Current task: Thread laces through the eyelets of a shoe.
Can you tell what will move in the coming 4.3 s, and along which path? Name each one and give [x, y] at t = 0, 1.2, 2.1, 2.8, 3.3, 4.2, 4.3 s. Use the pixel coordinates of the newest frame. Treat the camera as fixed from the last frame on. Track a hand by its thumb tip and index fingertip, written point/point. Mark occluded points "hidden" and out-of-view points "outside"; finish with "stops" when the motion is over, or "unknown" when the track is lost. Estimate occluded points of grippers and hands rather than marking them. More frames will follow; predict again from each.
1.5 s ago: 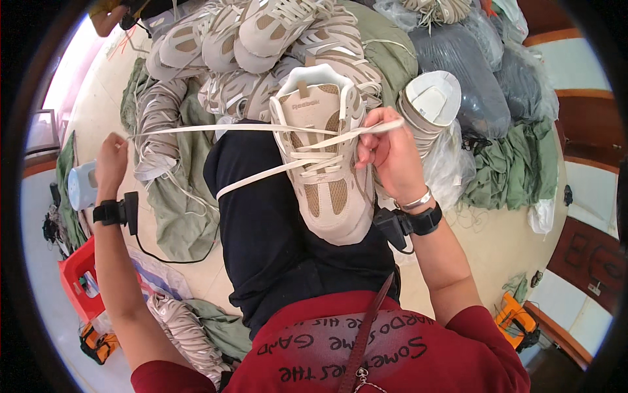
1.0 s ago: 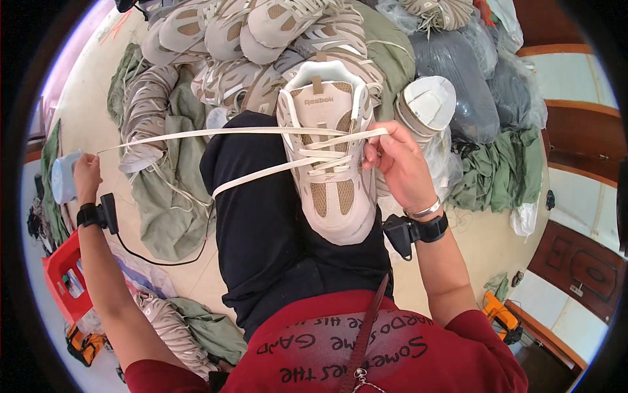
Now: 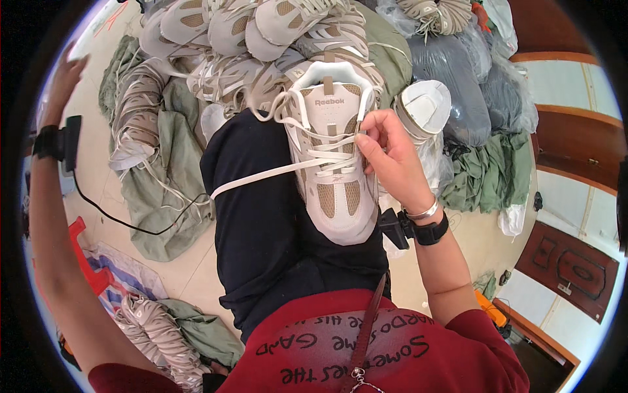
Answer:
beige Reebok shoe upper: [332, 155] [331, 173] [324, 179] [320, 183] [319, 222] stops
flat cream shoelace: [324, 152] [324, 150] [303, 136] [309, 136] [285, 156] [326, 215] [324, 213]
right hand: [354, 139]/[357, 130] [348, 131]/[356, 127] [356, 128]/[362, 127] [365, 128]/[366, 129] [297, 188]/[286, 168] [316, 296]/[307, 286] [319, 287]/[311, 276]

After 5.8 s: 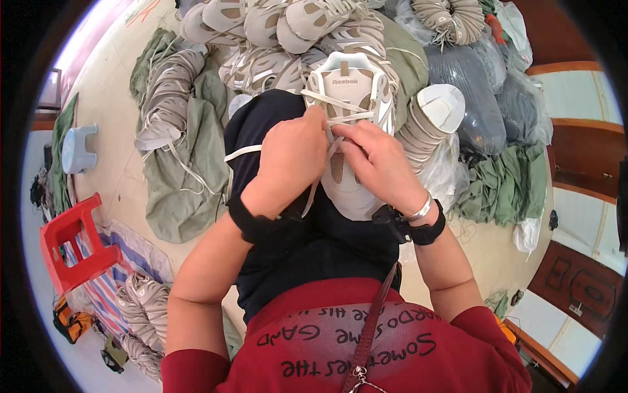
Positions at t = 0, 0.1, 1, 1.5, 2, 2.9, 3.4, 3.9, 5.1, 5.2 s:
beige Reebok shoe upper: [345, 123] [349, 123] [351, 134] stops
flat cream shoelace: [332, 147] [333, 150] [336, 153] [332, 156] [330, 156] [331, 158] [352, 137] [354, 125] [346, 128] [347, 128]
left hand: [321, 134]/[321, 127] [316, 135]/[318, 124] [317, 134]/[329, 111] [321, 136]/[326, 117] [319, 136]/[323, 119] [319, 139]/[327, 118] [332, 162]/[322, 149] [332, 139]/[333, 142] [283, 121]/[278, 130] [284, 121]/[277, 130]
right hand: [345, 147]/[339, 133] [350, 142]/[341, 131] [351, 137]/[341, 133] [349, 143]/[341, 133] [339, 137]/[339, 138] [340, 141]/[341, 145] [413, 131]/[404, 131] [486, 117]/[479, 110] [397, 134]/[399, 116] [386, 134]/[390, 122]

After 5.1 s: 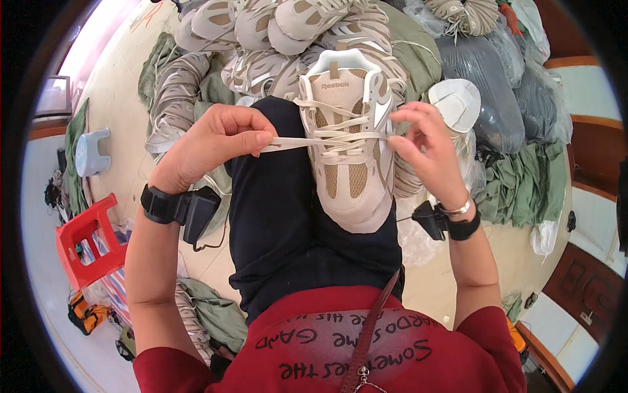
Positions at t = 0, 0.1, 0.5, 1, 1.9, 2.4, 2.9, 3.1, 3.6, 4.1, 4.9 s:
flat cream shoelace: [339, 139] [339, 138] [339, 138] [337, 141] [374, 125] [380, 126] [397, 130] [405, 133] [342, 148] [336, 158] [320, 142]
left hand: [268, 137]/[265, 145] [270, 136]/[265, 144] [267, 129]/[262, 138] [265, 144]/[258, 149] [302, 132]/[303, 125] [295, 122]/[301, 113] [344, 110]/[359, 100] [376, 121]/[390, 110] [430, 208]/[426, 207] [400, 221]/[405, 215] [324, 221]/[326, 216]
right hand: [397, 141]/[400, 120] [386, 141]/[390, 127] [387, 139]/[393, 134] [392, 141]/[399, 135] [510, 100]/[510, 104] [525, 107]/[524, 110] [537, 138]/[545, 125] [560, 142]/[564, 137] [495, 156]/[516, 118] [454, 143]/[450, 133] [497, 145]/[494, 136]

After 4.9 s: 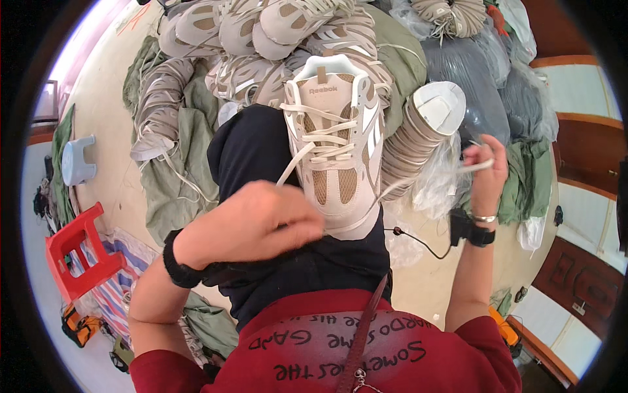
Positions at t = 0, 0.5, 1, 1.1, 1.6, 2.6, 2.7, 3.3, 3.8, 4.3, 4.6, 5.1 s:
beige Reebok shoe upper: [334, 147] [343, 148] [346, 149] [347, 149] [348, 150] [349, 152] [348, 152] [333, 150] stops
flat cream shoelace: [306, 150] [350, 137] [351, 136] [352, 136] [351, 126] [351, 122] [351, 121] [316, 127] [317, 130] [310, 140] [311, 142] [304, 141]
left hand: [312, 231]/[313, 225] [338, 140]/[340, 130] [340, 135]/[337, 127] [340, 136]/[338, 127] [344, 139]/[345, 128] [344, 129]/[341, 123] [345, 127]/[341, 122] [192, 146]/[188, 143] [130, 172]/[129, 174] [146, 175]/[147, 178] [149, 178]/[152, 179] [118, 180]/[124, 166]
right hand: [484, 148]/[481, 138] [371, 135]/[376, 123] [367, 134]/[374, 122] [366, 133]/[373, 122] [361, 130]/[366, 123] [361, 129]/[363, 129] [360, 128]/[363, 129] [368, 117]/[363, 124] [370, 171]/[356, 161] [335, 243]/[333, 234] [319, 255]/[325, 245] [422, 121]/[409, 87]

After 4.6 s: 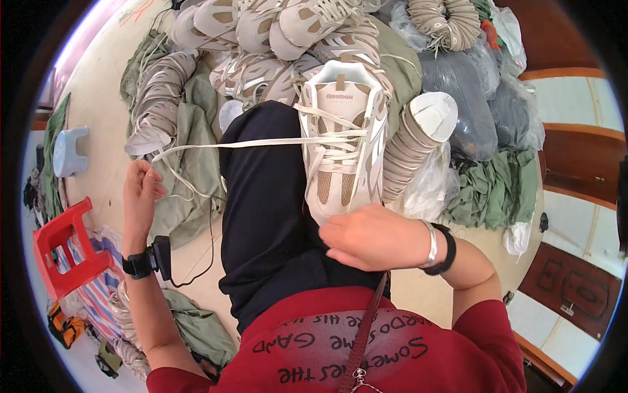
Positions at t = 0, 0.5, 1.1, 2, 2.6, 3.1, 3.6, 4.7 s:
flat cream shoelace: [322, 140] [324, 136] [322, 138] [280, 159] [228, 189] [324, 142] [360, 146] [335, 137]
left hand: [150, 169]/[152, 170] [117, 168]/[125, 153] [103, 171]/[104, 172] unknown
right hand: [330, 248]/[335, 238] [432, 124]/[421, 94] [388, 129]/[386, 94] [367, 137]/[360, 116] [269, 204]/[256, 168] [490, 180]/[484, 150] [371, 199]/[366, 188] [346, 137]/[353, 137]

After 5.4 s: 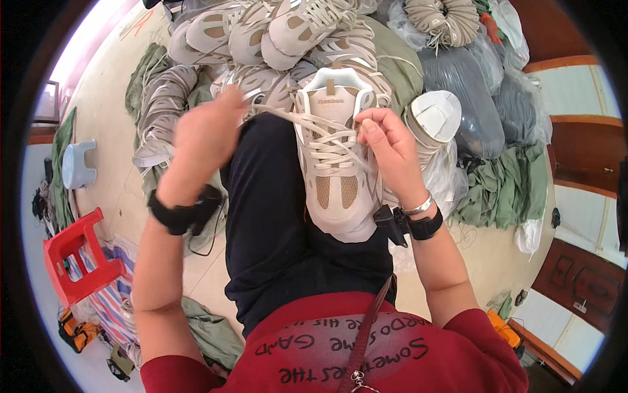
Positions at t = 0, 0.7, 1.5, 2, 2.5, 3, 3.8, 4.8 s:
flat cream shoelace: [322, 132] [311, 139] [301, 141] [293, 215] [300, 237] [306, 232] [310, 161] [335, 135]
left hand: [241, 111]/[234, 107] [95, 201]/[97, 193] [68, 191]/[69, 187] [98, 163]/[104, 155] [286, 140]/[277, 141] [307, 136]/[294, 138] [299, 141]/[303, 120] [311, 146]/[308, 145]
right hand: [367, 124]/[359, 121] [371, 128]/[361, 122] [316, 149]/[308, 131] [301, 224]/[291, 213] [311, 245]/[309, 238] [319, 225]/[316, 215] [327, 141]/[319, 134] [486, 129]/[479, 114]

